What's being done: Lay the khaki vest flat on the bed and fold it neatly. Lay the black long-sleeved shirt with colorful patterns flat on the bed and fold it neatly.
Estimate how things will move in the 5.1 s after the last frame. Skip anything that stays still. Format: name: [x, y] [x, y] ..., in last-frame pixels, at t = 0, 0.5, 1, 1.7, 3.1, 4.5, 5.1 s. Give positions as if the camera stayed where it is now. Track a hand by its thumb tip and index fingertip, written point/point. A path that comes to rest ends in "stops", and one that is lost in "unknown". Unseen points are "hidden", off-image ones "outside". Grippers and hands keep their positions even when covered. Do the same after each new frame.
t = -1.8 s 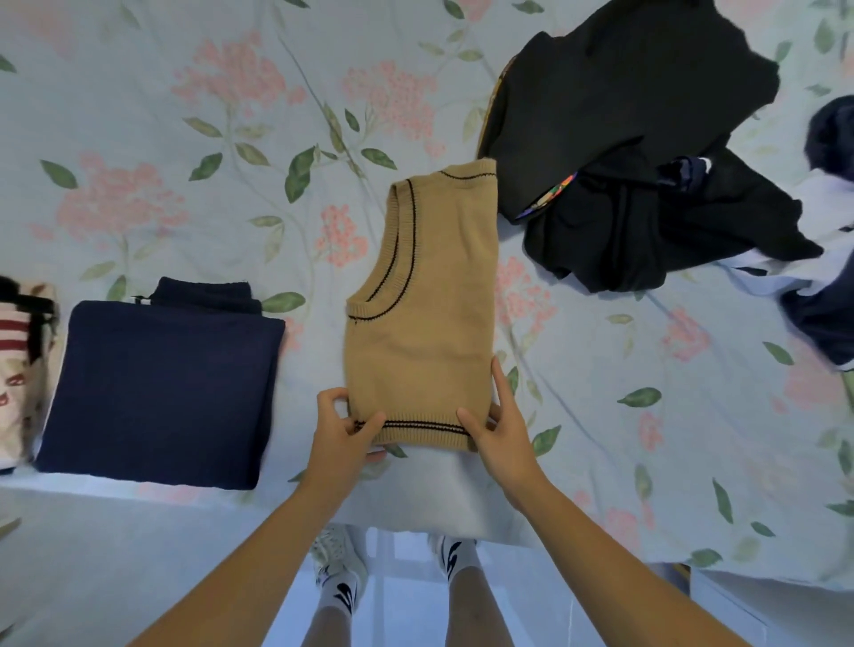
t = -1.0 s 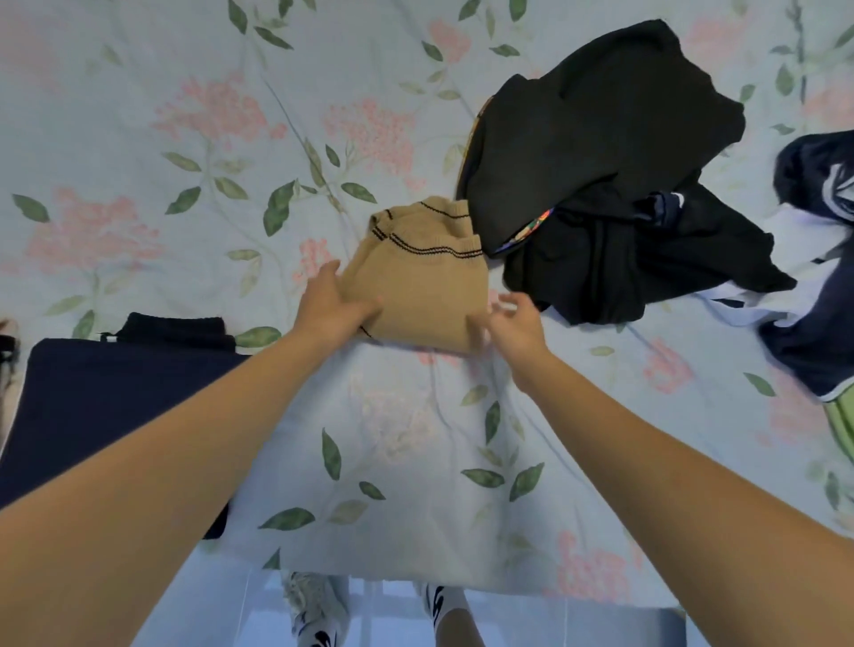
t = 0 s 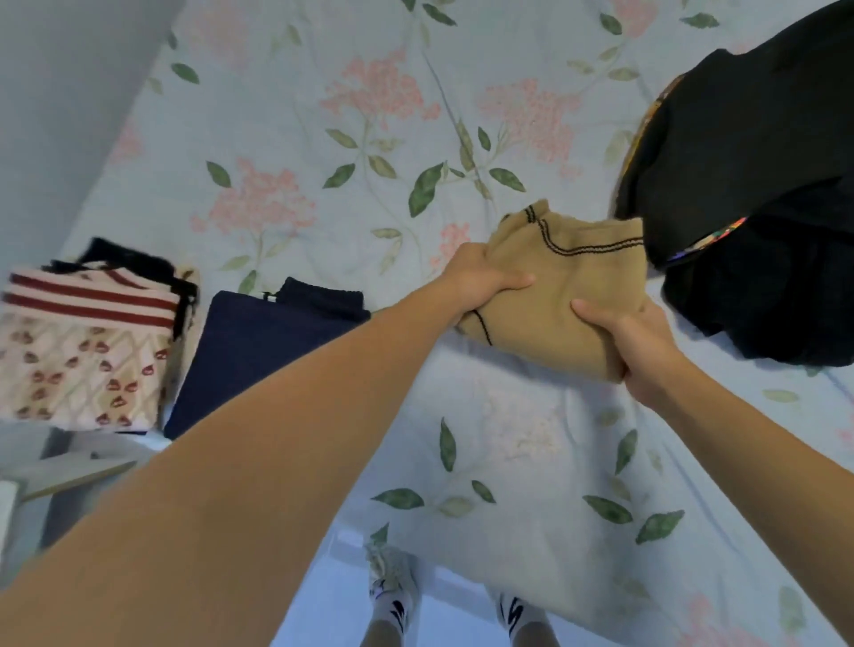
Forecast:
khaki knit vest: [563, 291] [329, 365] [308, 364] [278, 343] stops
black long-sleeved shirt with colorful bear print: [741, 140] [741, 140] [741, 140] [741, 140] [682, 283] [766, 256] [841, 261]
small plain black garment: [767, 287] [767, 287] [767, 287] [767, 287] [767, 287] outside outside
left hand: [537, 279]/[507, 265] [226, 361]/[210, 328] [294, 399]/[285, 346] [699, 269]/[694, 197] [451, 405]/[464, 338] [684, 346]/[668, 338] [722, 252]/[713, 270]
right hand: [570, 299]/[590, 285] [288, 398]/[342, 366] [299, 415]/[301, 362] [775, 295]/[835, 230] [542, 366]/[533, 369] [847, 427]/outside [776, 330]/[788, 371]

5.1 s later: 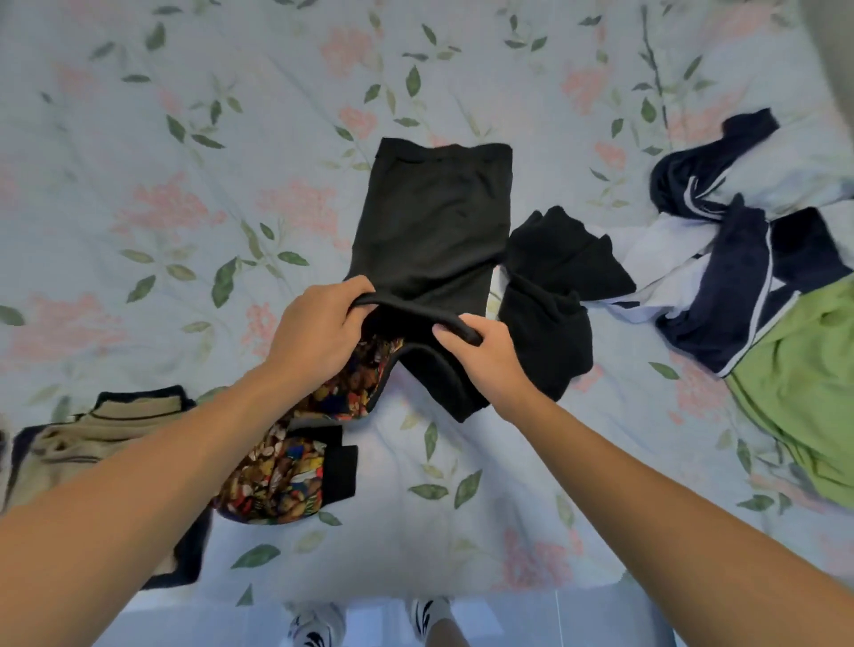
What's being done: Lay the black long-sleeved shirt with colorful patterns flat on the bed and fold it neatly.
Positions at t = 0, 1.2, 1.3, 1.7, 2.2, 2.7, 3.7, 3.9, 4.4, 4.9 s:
black long-sleeved shirt with colorful bear print: [407, 293] hidden hidden hidden hidden hidden [416, 345] [428, 337] [469, 320] [518, 319]

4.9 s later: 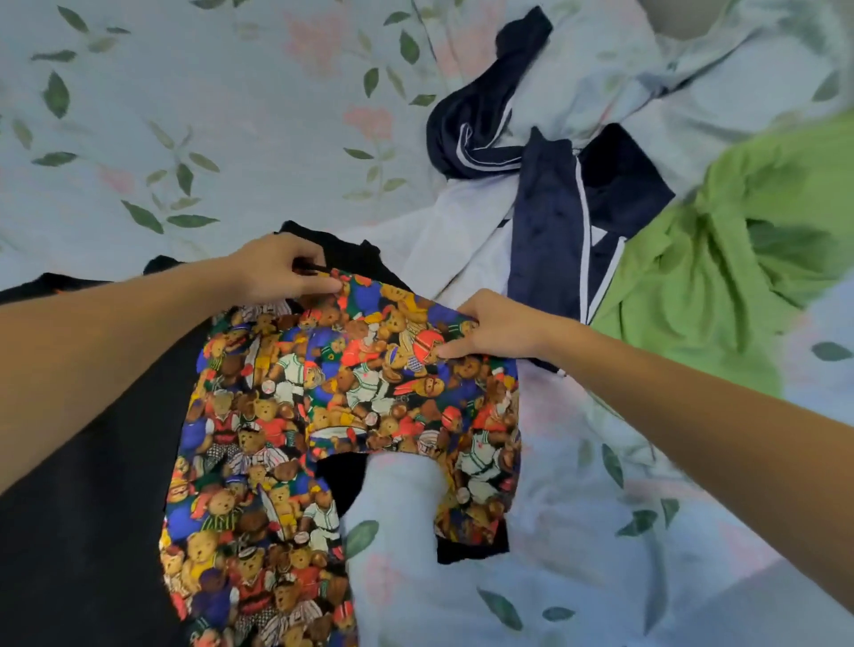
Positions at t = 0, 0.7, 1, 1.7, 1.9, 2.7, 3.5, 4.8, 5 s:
black long-sleeved shirt with colorful bear print: [167, 467] [284, 474] [344, 466] [390, 449] [400, 382] [124, 521] outside outside outside
left hand: [341, 281]/[323, 289] [497, 335]/[485, 342] [557, 366]/[525, 364] [576, 355]/[569, 365] [552, 359]/[578, 348] [288, 420]/[282, 360] outside outside outside
right hand: [434, 351]/[456, 352] [558, 367]/[584, 372] [602, 376]/[625, 382] [636, 421]/[635, 417] [667, 410]/[647, 374] [302, 381]/[302, 325] outside outside outside

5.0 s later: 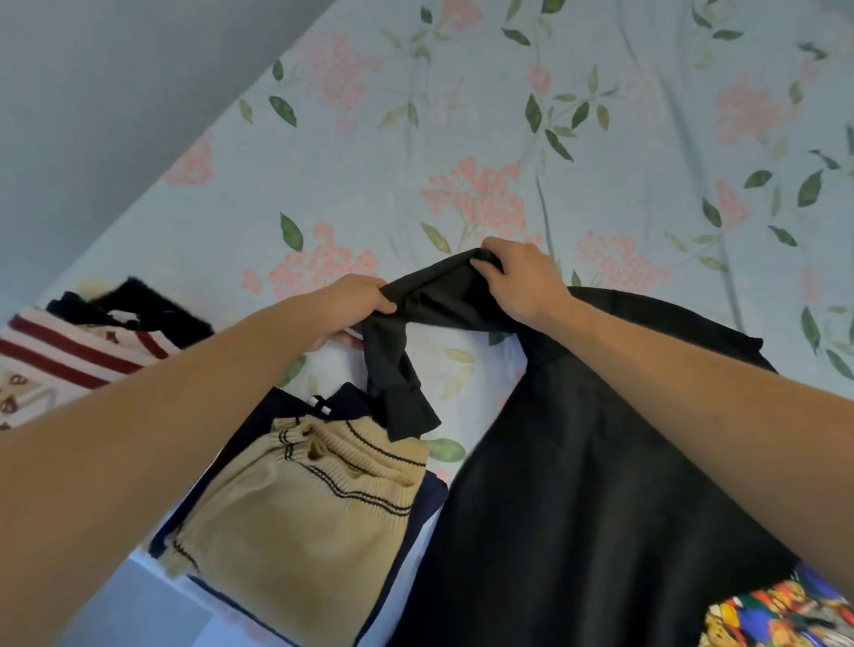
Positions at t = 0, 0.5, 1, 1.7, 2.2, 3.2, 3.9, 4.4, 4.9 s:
black long-sleeved shirt with colorful bear print: [587, 480] [582, 473] [582, 480] [582, 461] [624, 481] [833, 594] outside outside outside
left hand: [392, 307]/[405, 307] [342, 312]/[330, 304] [317, 302]/[290, 312] [296, 201]/[280, 223] [442, 203]/[419, 194] outside outside outside outside
right hand: [477, 259]/[492, 277] [473, 255]/[482, 265] [478, 276]/[499, 310] [468, 271]/[472, 219] [494, 227]/[482, 232] outside outside outside outside

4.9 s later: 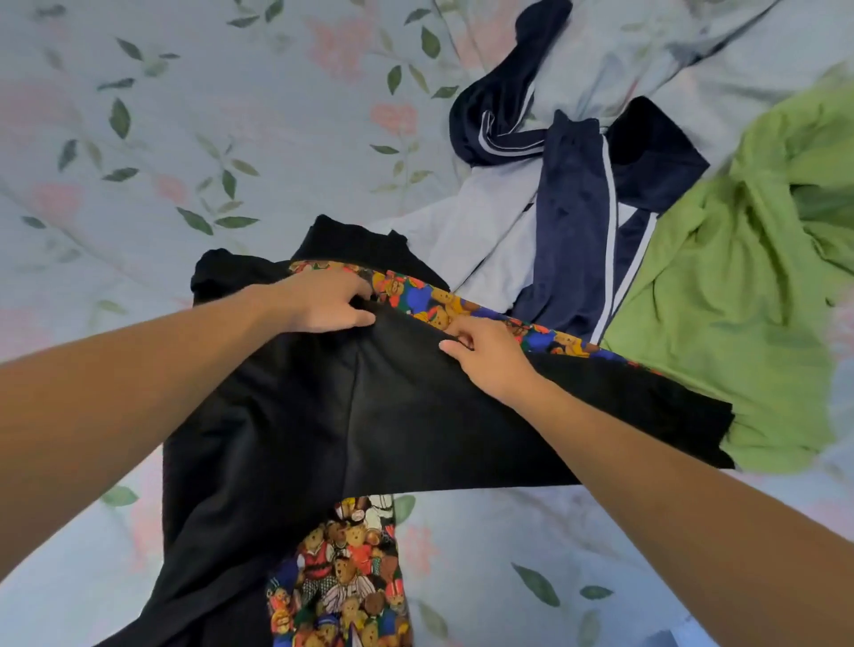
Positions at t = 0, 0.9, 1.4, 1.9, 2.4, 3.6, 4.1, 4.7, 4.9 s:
black long-sleeved shirt with colorful bear print: [320, 434] [299, 449] [265, 494] [278, 516] [297, 529] [305, 471] [305, 471] [344, 444] [318, 441]
left hand: [376, 312]/[366, 315] [216, 485]/[173, 444] outside outside outside outside/[252, 641] [586, 489]/[569, 423] [716, 475]/[629, 382] [610, 430]/[557, 382]
right hand: [443, 340]/[449, 344] [264, 492]/[239, 464] outside/[215, 636] outside outside [331, 583]/[336, 525] [618, 442]/[644, 388] [640, 374]/[652, 393] [617, 365]/[574, 383]

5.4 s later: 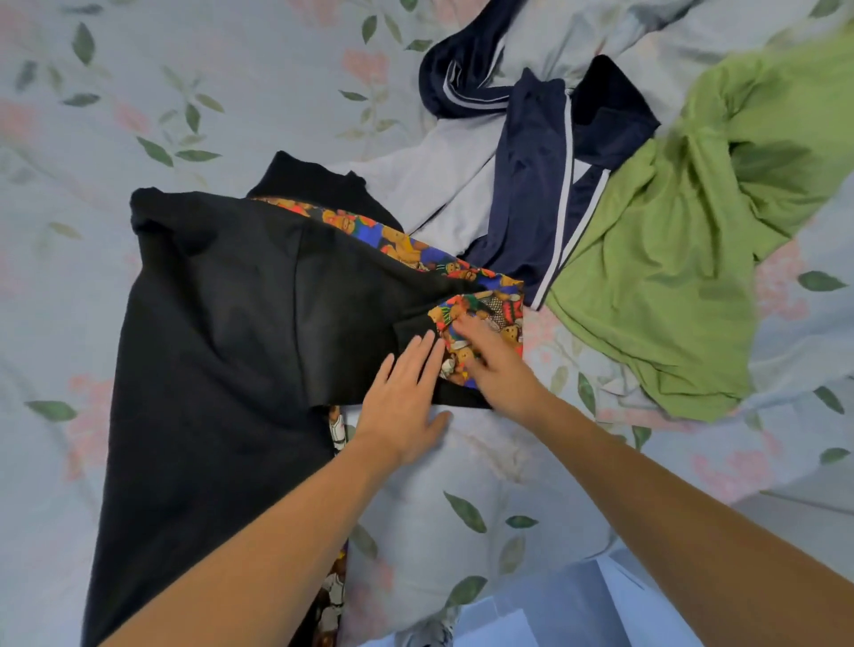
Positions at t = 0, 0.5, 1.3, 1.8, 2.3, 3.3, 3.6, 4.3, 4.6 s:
black long-sleeved shirt with colorful bear print: [247, 374] [230, 394] [218, 423] [237, 425] [237, 425] [211, 463] [201, 431] [204, 410] [200, 411]
left hand: [453, 409]/[439, 339] [469, 391]/[425, 299] [94, 336]/[97, 340] [196, 350]/[193, 299] [96, 636]/[126, 578] outside [90, 619]/outside [110, 583]/[126, 554] [140, 607]/[172, 547]
right hand: [473, 362]/[461, 322] [452, 304]/[425, 309] [170, 336]/[173, 280] [219, 316]/[221, 271] [286, 598]/[272, 548] outside/[276, 646] [275, 591]/[288, 639] [273, 556]/[264, 564] [289, 606]/[258, 554]

